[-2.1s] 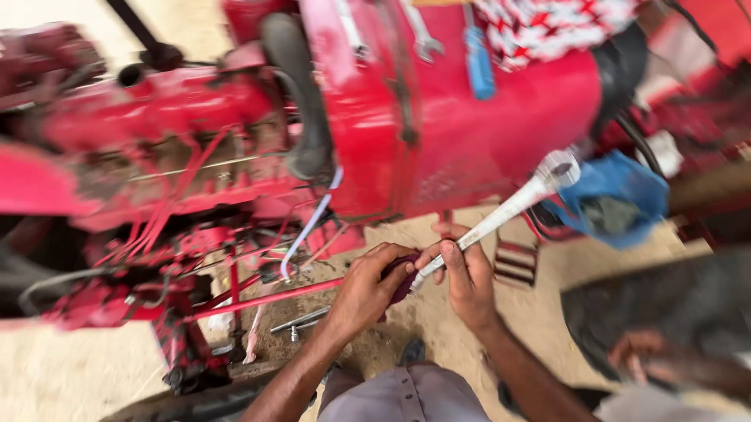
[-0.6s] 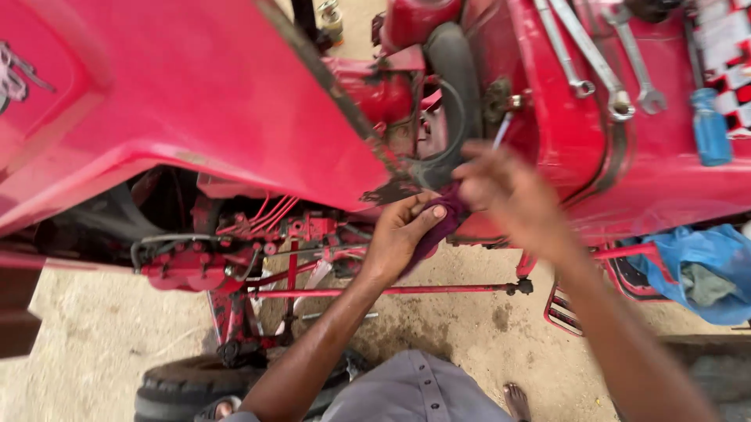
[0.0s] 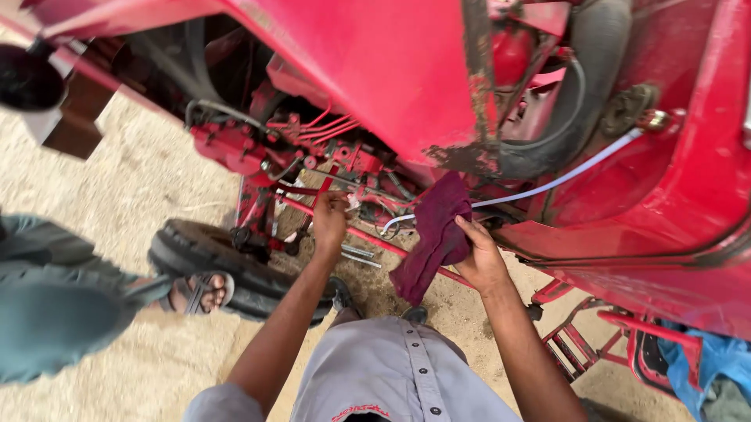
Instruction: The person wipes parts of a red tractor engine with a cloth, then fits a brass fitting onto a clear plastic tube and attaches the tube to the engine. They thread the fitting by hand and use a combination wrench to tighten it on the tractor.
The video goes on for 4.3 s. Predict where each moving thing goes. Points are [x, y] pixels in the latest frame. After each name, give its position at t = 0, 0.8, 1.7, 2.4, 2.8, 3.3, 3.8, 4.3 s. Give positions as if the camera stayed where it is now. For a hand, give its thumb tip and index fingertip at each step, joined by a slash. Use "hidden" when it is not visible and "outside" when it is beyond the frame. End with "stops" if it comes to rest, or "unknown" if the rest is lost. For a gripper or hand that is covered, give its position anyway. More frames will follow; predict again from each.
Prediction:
purple cloth: [434, 234] [459, 267] [420, 214] [447, 192] [463, 182] [461, 209] [446, 222] [473, 191]
left hand: [345, 203]/[346, 196] [391, 236]/[390, 221] [363, 197]/[361, 190] [453, 170]/[453, 163] [459, 186]/[459, 172] [453, 189]/[462, 175] [459, 192]/[468, 178] [453, 190]/[458, 169]
right hand: [462, 217]/[444, 211] [480, 244]/[468, 239] [456, 200]/[442, 194] [462, 186]/[464, 174] [470, 178]/[470, 182] [479, 188]/[474, 181] [483, 189]/[478, 185] [498, 185]/[498, 181]

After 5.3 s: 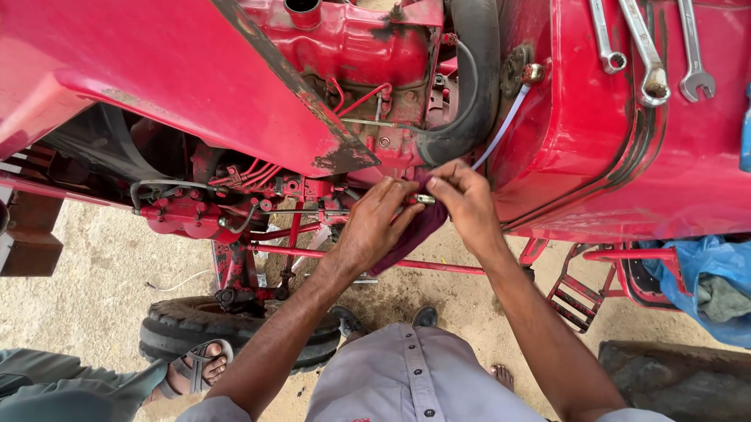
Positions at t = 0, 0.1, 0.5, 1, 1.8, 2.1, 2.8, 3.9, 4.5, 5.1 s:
purple cloth: [417, 223] [426, 211] [414, 219] [419, 204] [418, 203] [410, 213] [410, 165] [421, 182] [412, 189] [410, 205]
brass bolt fitting: [422, 199] [416, 196] [415, 203] [411, 193] [411, 191] [407, 196] [389, 170] hidden [384, 187] [376, 198]
left hand: [417, 209]/[413, 179] [415, 208]/[410, 171] [416, 214]/[421, 171] [409, 206]/[406, 173] [405, 203]/[402, 185] [402, 206]/[402, 191] [386, 177]/[403, 181] [384, 164]/[384, 143] [410, 184]/[410, 185] [401, 189]/[404, 193]
right hand: [431, 185]/[431, 184] [443, 176]/[440, 174] [422, 183]/[423, 182] [443, 183]/[438, 176] [432, 179]/[424, 177] [431, 188]/[425, 178] [409, 188]/[408, 173] [452, 160]/[451, 157] [418, 178]/[417, 174] [428, 186]/[424, 182]

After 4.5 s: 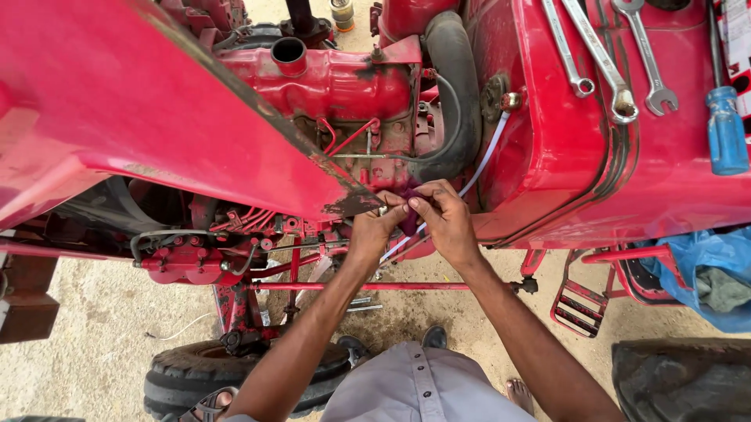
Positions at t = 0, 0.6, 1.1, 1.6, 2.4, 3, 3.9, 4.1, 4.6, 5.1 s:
purple cloth: [410, 211] [409, 225] [409, 202] [405, 228] [407, 216] [407, 245] [381, 114] [411, 120] stops
brass bolt fitting: [383, 211] [377, 223] [378, 222] hidden hidden [380, 234] hidden hidden hidden hidden
small metal washer: hidden [408, 209] [398, 207] [397, 219] [400, 219] [403, 220] [357, 226] [343, 237] [312, 271] hidden
left hand: [407, 206]/[407, 207] [400, 212]/[403, 216] [396, 209]/[400, 210] [397, 216]/[407, 224] [403, 225]/[407, 233] [400, 220]/[398, 217] [349, 228]/[355, 232] [335, 238]/[339, 242] [306, 271]/[313, 272] [308, 301]/[314, 304]
right hand: [415, 200]/[412, 196] [425, 206]/[420, 203] [411, 218]/[415, 209] [408, 216]/[408, 206] [417, 210]/[409, 209] [413, 219]/[412, 216] [382, 140]/[386, 122] [382, 236]/[383, 236] [389, 251]/[390, 250] [407, 250]/[409, 248]

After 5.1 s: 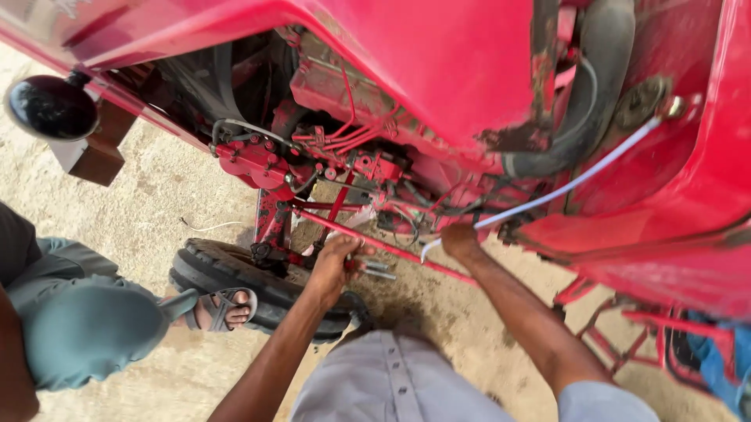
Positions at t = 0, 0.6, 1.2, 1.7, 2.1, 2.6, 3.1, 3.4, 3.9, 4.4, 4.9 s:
clear plastic tube: [557, 193] [519, 205] [485, 190] [463, 200] [449, 184] [447, 180] [446, 182] [442, 180] [447, 180] stops
brass bolt fitting: hidden hidden hidden hidden [340, 207] [339, 200] [334, 200] [333, 195] [336, 191] stops
small metal washer: hidden hidden [382, 184] [373, 188] [379, 178] [381, 175] [362, 178] [351, 180] [332, 183] [328, 173] [331, 181]
left hand: [355, 238]/[359, 244] [352, 198]/[350, 205] [382, 180]/[384, 186] [374, 185]/[373, 191] [378, 174]/[376, 183] [381, 172]/[377, 180] [359, 163]/[361, 170] [333, 174]/[338, 179] [329, 179]/[335, 186] [324, 173]/[334, 164] [324, 177]/[339, 169]
right hand: [449, 240]/[451, 240] [397, 210]/[395, 212] [371, 199]/[378, 198] [345, 200]/[356, 202] [340, 220]/[344, 223] [333, 212]/[343, 209] [334, 206]/[346, 196] [331, 199]/[346, 190] stops

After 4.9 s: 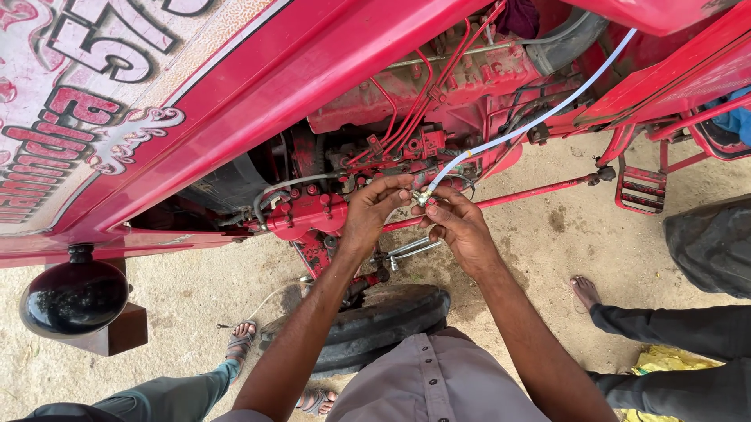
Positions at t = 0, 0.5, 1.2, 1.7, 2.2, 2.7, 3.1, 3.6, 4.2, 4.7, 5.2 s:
clear plastic tube: [534, 123] [533, 123] [537, 126] [533, 128] [512, 115] [510, 115] [513, 118] [522, 114] [538, 118] [529, 118] [530, 116]
brass bolt fitting: [421, 198] [419, 196] [418, 202] [407, 183] [402, 176] [403, 173] [402, 173] hidden hidden hidden hidden
left hand: [404, 193]/[409, 178] [402, 194]/[413, 188] [413, 198]/[413, 180] [401, 191]/[401, 182] [401, 184]/[398, 175] [398, 181]/[400, 172] [395, 183]/[398, 174] [447, 147]/[446, 147] [434, 144]/[432, 139] stops
right hand: [433, 207]/[425, 192] [431, 206]/[423, 191] [430, 208]/[424, 193] [408, 194]/[409, 179] [404, 184]/[407, 172] [404, 179]/[411, 174] [403, 179]/[407, 176] [395, 182]/[402, 177] [401, 173]/[406, 170] [405, 173]/[401, 181] [410, 168]/[401, 179]

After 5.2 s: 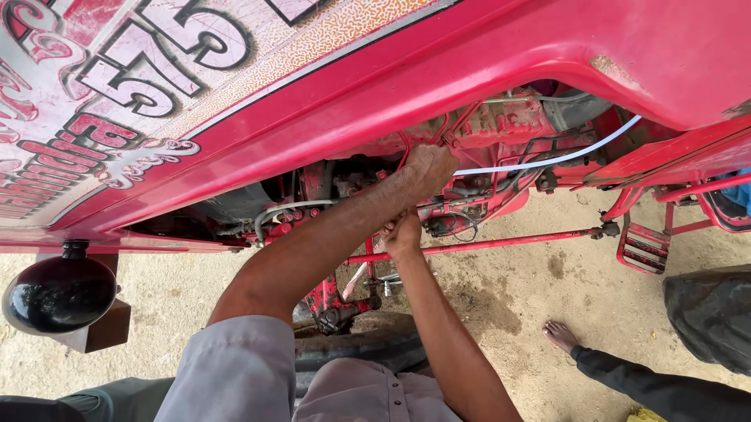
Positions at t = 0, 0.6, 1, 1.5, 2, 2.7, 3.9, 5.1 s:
clear plastic tube: [534, 164] [531, 165] [530, 166] [526, 166] [525, 168] [511, 170] [540, 194] [540, 194]
left hand: [436, 178]/[437, 175] [433, 179]/[435, 175] [434, 179]/[435, 175] [432, 179]/[434, 176] [430, 181]/[433, 177] [431, 176]/[431, 178] [691, 87]/[693, 59] [664, 107]/[669, 54]
right hand: [409, 199]/[399, 210] [405, 201]/[397, 207] [406, 202]/[397, 203] [401, 203]/[394, 202] [402, 206]/[394, 211] [414, 209]/[407, 211] outside outside

